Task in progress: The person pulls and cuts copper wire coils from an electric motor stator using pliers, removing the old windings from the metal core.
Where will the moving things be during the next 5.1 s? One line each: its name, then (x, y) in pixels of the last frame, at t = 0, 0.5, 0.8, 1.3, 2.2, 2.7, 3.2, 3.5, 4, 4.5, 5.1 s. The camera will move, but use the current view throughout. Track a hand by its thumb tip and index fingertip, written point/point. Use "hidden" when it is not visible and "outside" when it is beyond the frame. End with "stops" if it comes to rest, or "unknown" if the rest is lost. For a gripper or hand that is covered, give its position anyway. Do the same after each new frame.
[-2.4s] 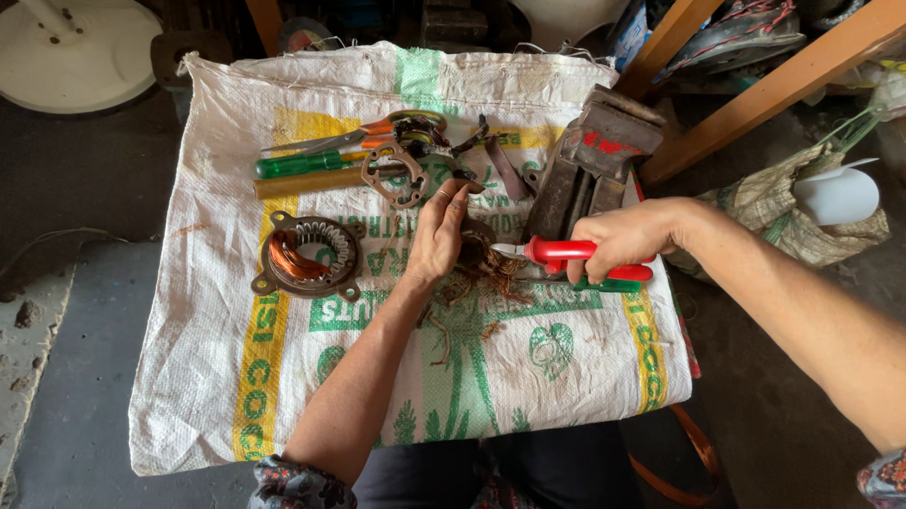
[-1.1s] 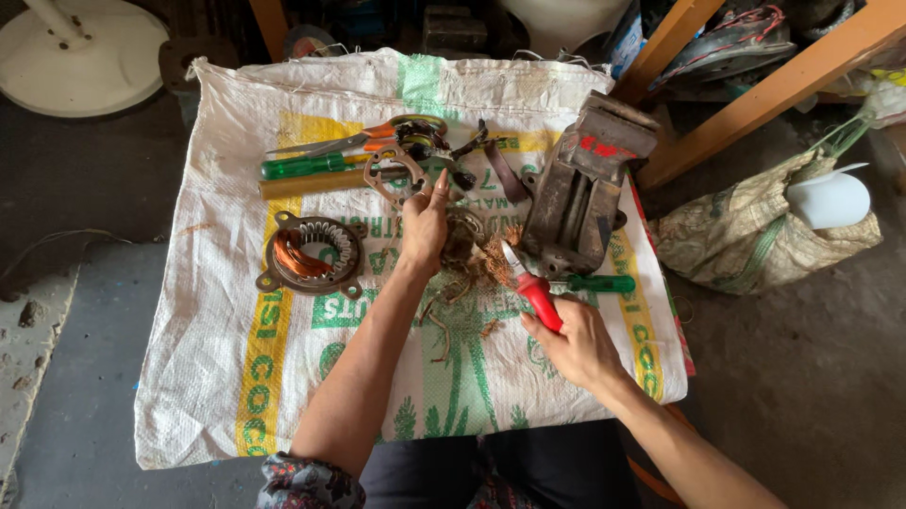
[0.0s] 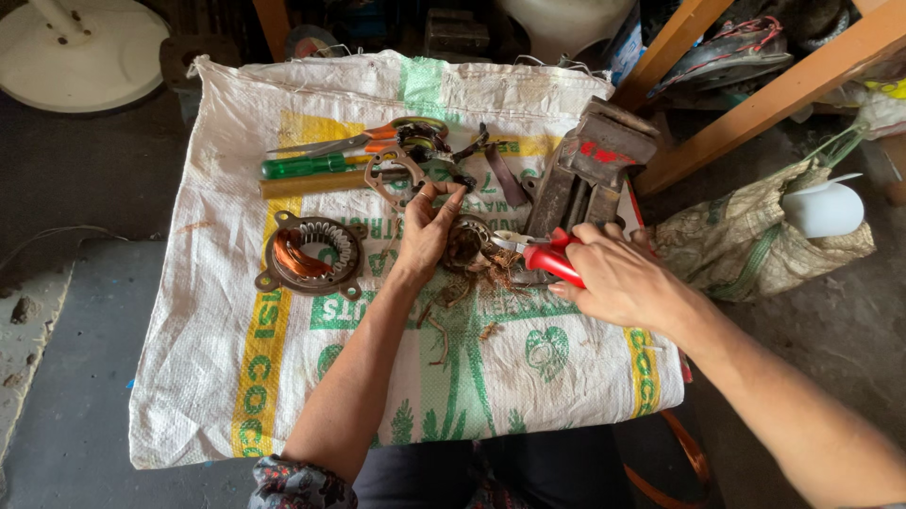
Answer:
red-handled pliers: (542, 256) (534, 260) (531, 260) (529, 275) (520, 280) (510, 292) (530, 258) (525, 249) (507, 262) (543, 240) (532, 205)
small stator with frayed copper windings: (466, 243) (464, 243) (465, 244) (463, 243) (464, 231) (453, 229) (452, 228) (452, 229) (450, 235) (439, 224) (450, 231)
left hand: (459, 191)/(461, 191) (463, 195)/(465, 194) (464, 195)/(464, 192) (488, 212)/(464, 202) (460, 191)/(462, 192) (448, 195)/(436, 196) (439, 195)/(443, 185) (432, 196)/(441, 184) (443, 195)/(445, 191) (418, 181)/(420, 194) (438, 195)/(441, 191)
right hand: (559, 293)/(580, 275) (550, 292)/(579, 271) (550, 294)/(580, 274) (541, 310)/(554, 296) (515, 309)/(519, 320) (512, 292)/(506, 310) (558, 298)/(561, 274) (563, 276)/(562, 260) (540, 284)/(537, 275) (535, 268)/(536, 276) (536, 238)/(567, 240)

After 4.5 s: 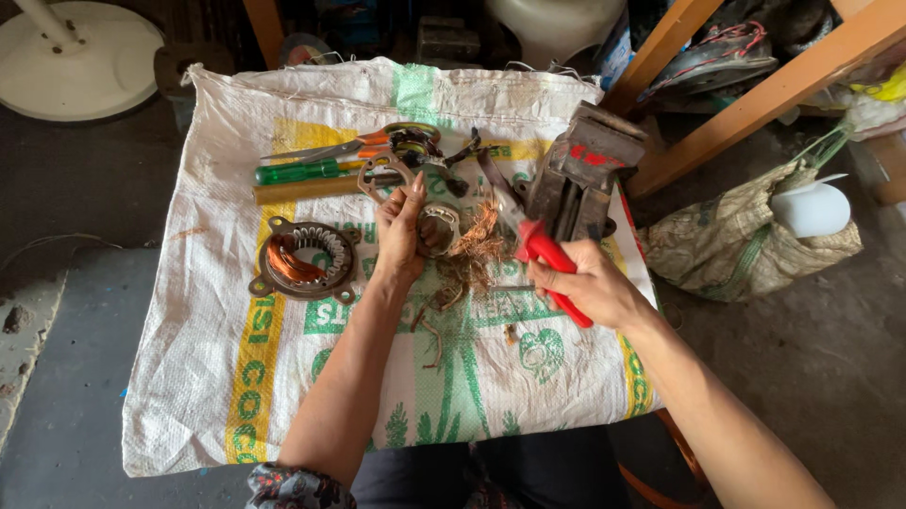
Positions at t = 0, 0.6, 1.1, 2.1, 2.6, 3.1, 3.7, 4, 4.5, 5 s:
red-handled pliers: (538, 246) (528, 211) (545, 261) (501, 243) (497, 244) (509, 251) (512, 252) (517, 258) (518, 255) (503, 254)
small stator with frayed copper windings: (436, 230) (447, 237) (452, 231) (450, 239) (457, 238) (450, 239) (453, 245) (455, 249) (457, 241) (463, 243)
left hand: (416, 188)/(418, 201) (435, 201)/(438, 198) (445, 206)/(445, 193) (458, 218)/(459, 196) (471, 220)/(464, 219) (472, 208)/(458, 208) (474, 222)/(460, 214) (472, 229)/(463, 216) (471, 220)/(463, 202) (473, 222)/(467, 206)
right hand: (531, 273)/(531, 281) (532, 245)/(562, 247) (582, 294)/(575, 277) (533, 262)/(535, 237) (523, 253)/(546, 240) (540, 266)/(542, 245) (548, 257)/(550, 242) (545, 263)/(543, 246) (562, 271)/(558, 248) (533, 259)/(535, 244)

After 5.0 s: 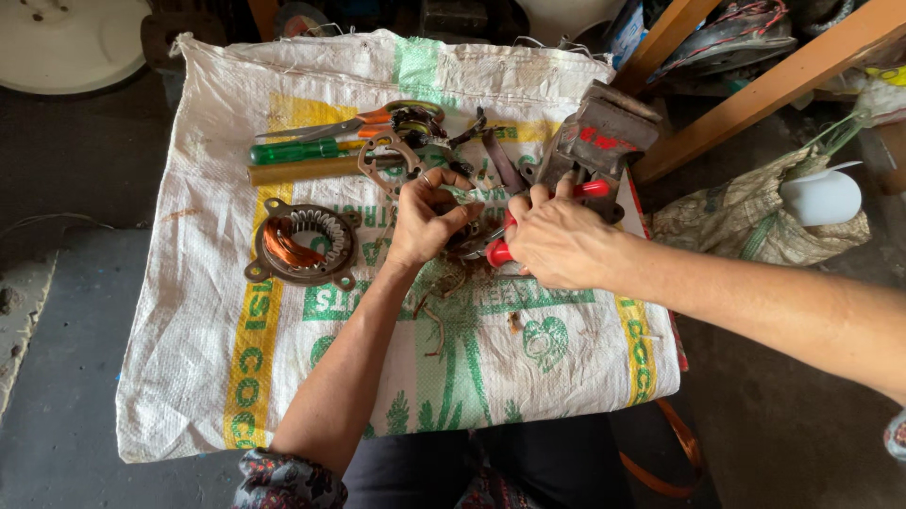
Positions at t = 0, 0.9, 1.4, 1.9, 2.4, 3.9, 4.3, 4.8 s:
red-handled pliers: (505, 242) (515, 254) (518, 247) (517, 246) (518, 267) (518, 227) (496, 233) (516, 239)
left hand: (474, 208)/(467, 191) (499, 210)/(469, 212) (483, 192)/(472, 195) (478, 195)/(465, 177) (465, 182)/(455, 175) (450, 205)/(462, 169) (454, 205)/(461, 173) (449, 201)/(461, 194)
right hand: (537, 247)/(538, 231) (562, 265)/(552, 228) (574, 253)/(558, 223) (567, 249)/(556, 223) (555, 285)/(548, 248) (551, 256)/(558, 229) (518, 261)/(526, 253) (554, 252)/(543, 199)

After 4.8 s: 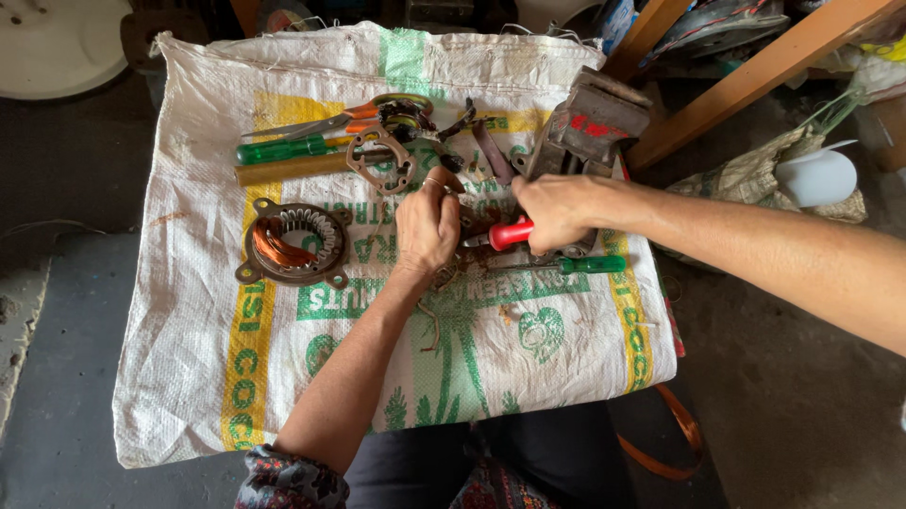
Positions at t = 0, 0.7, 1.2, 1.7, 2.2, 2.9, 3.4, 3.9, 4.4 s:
red-handled pliers: (511, 233) (525, 253) (518, 258) (526, 231) (518, 235) (501, 234) (502, 234) (514, 256) (525, 261)
small stator with frayed copper windings: (464, 233) (450, 235) (444, 241) (440, 224) (442, 223) (460, 226) (460, 227) (450, 228) (446, 233)
left hand: (442, 198)/(454, 190) (469, 188)/(466, 189) (471, 214)/(468, 184) (421, 183)/(438, 162) (421, 187)/(444, 162) (444, 190)/(456, 173) (452, 201)/(451, 194) (476, 199)/(452, 196) (470, 220)/(458, 185)
right hand: (549, 246)/(537, 193) (561, 267)/(545, 235) (549, 260)/(536, 225) (587, 250)/(563, 237) (578, 245)/(564, 238) (536, 235)/(538, 231) (534, 249)/(535, 214) (554, 275)/(544, 254) (560, 280)/(550, 236)

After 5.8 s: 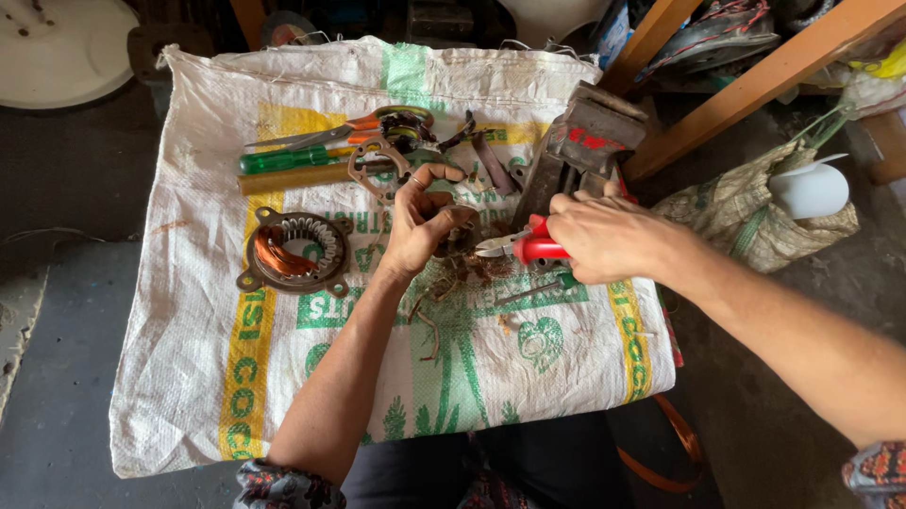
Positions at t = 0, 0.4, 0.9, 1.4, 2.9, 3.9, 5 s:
red-handled pliers: (531, 243) (530, 240) (506, 232) (517, 239) (511, 265) (540, 251) (522, 252)
right hand: (604, 257)/(587, 252) (581, 248)/(579, 243) (531, 261)/(552, 238) (540, 265)/(553, 244) (527, 265)/(521, 232) (597, 272)/(586, 266) (538, 282)/(542, 250)

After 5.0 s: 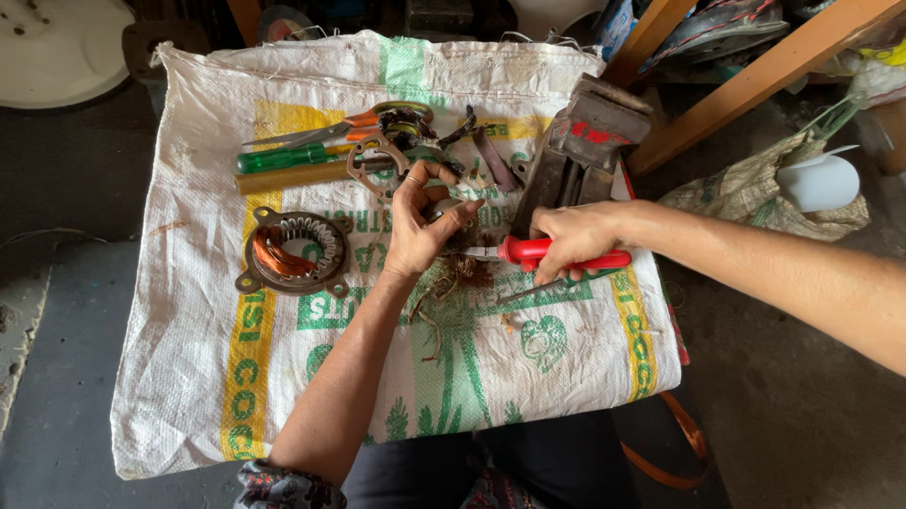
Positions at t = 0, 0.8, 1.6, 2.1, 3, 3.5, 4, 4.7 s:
red-handled pliers: (527, 252) (523, 248) (551, 241) (538, 252) (533, 241) (528, 238) (528, 253) (523, 246)
left hand: (473, 206)/(450, 183) (460, 187)/(462, 191) (436, 177)/(421, 170) (444, 175)/(417, 163) (458, 177)/(433, 163) (471, 189)/(445, 181) (463, 189)/(443, 188) (441, 180)/(434, 187)
right hand: (542, 282)/(547, 249) (560, 246)/(549, 207) (604, 275)/(590, 235) (582, 289)/(580, 269) (592, 279)/(593, 267) (580, 249)/(579, 235) (570, 268)/(561, 243) (538, 244)/(544, 234)

